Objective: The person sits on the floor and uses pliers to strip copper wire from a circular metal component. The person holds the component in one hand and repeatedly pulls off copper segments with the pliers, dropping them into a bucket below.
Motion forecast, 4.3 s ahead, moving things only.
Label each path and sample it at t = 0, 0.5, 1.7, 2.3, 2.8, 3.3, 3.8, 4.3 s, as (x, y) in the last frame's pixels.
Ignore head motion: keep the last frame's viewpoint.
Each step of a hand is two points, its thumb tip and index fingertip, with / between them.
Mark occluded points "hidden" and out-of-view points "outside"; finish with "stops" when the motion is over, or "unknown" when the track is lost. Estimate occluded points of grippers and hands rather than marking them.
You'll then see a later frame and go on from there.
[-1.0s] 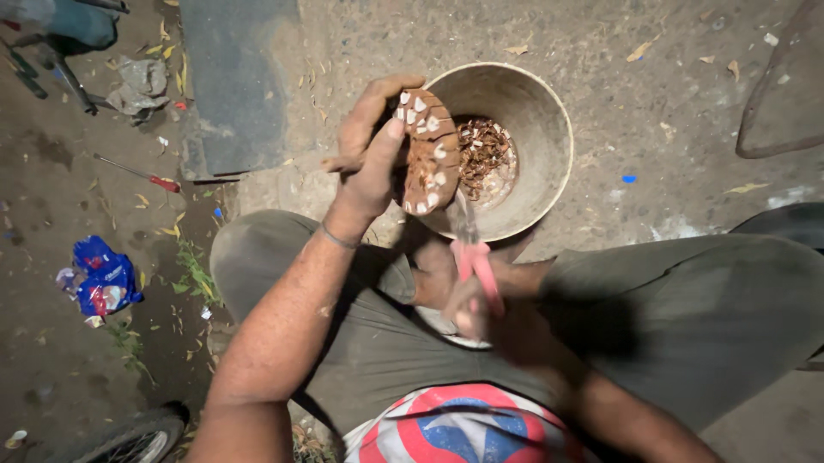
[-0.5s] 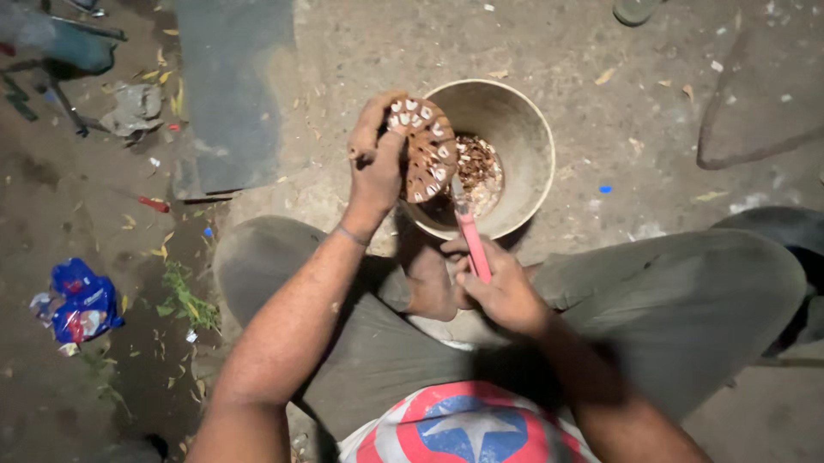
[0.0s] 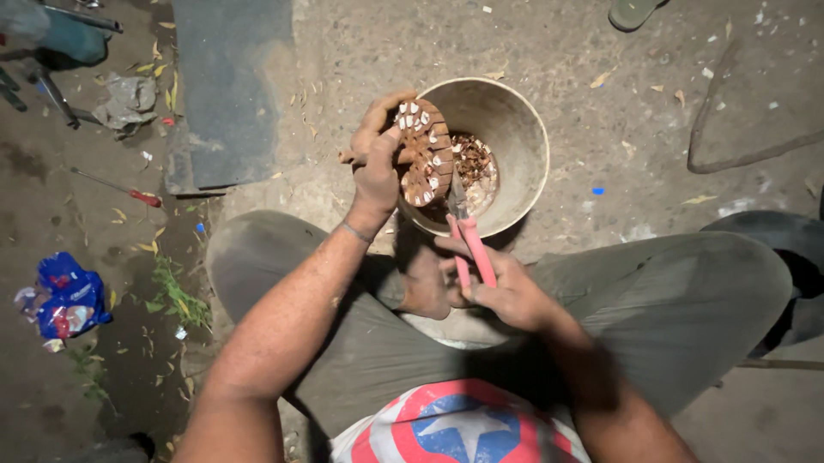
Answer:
round rusty motor stator with shaft: (422, 152) (435, 159) (437, 163) (423, 174) (414, 174) (418, 169) (401, 156) (390, 143)
pink-handled pliers: (467, 235) (473, 242) (463, 239) (456, 254) (482, 214) (496, 205) (472, 237) (462, 240)
left hand: (395, 134)/(409, 99) (410, 138)/(435, 108) (409, 142)/(430, 112) (409, 136)/(453, 129) (417, 143)/(403, 136) (406, 133)/(416, 146) (382, 109)/(438, 126) (364, 112)/(414, 110)
right hand: (465, 295)/(442, 245) (489, 317)/(486, 317) (467, 303)/(434, 261) (471, 339)/(458, 342) (489, 257)/(485, 230) (490, 249)/(480, 231) (502, 257)/(457, 223) (503, 295)/(459, 217)

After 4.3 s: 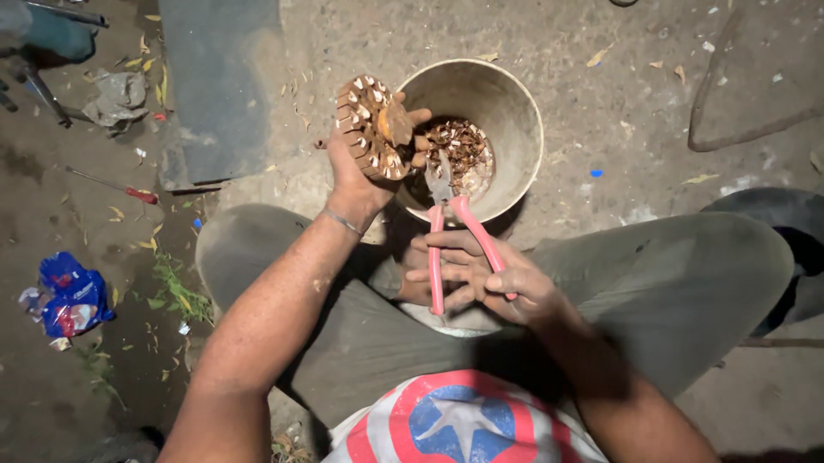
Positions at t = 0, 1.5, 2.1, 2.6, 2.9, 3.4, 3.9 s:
round rusty motor stator with shaft: (377, 129) (420, 98) (440, 99) (419, 90) (407, 207) (423, 248) (488, 229)
left hand: (349, 97)/(401, 94) (385, 83)/(413, 84) (410, 74)/(436, 87) (385, 66)/(418, 61) (379, 179)/(399, 182) (407, 219)/(420, 233) (481, 186)/(487, 192)
right hand: (493, 281)/(449, 202) outside outside (748, 141)/(767, 105) (530, 258)/(530, 237) (527, 200)/(524, 198) (551, 210)/(559, 228)

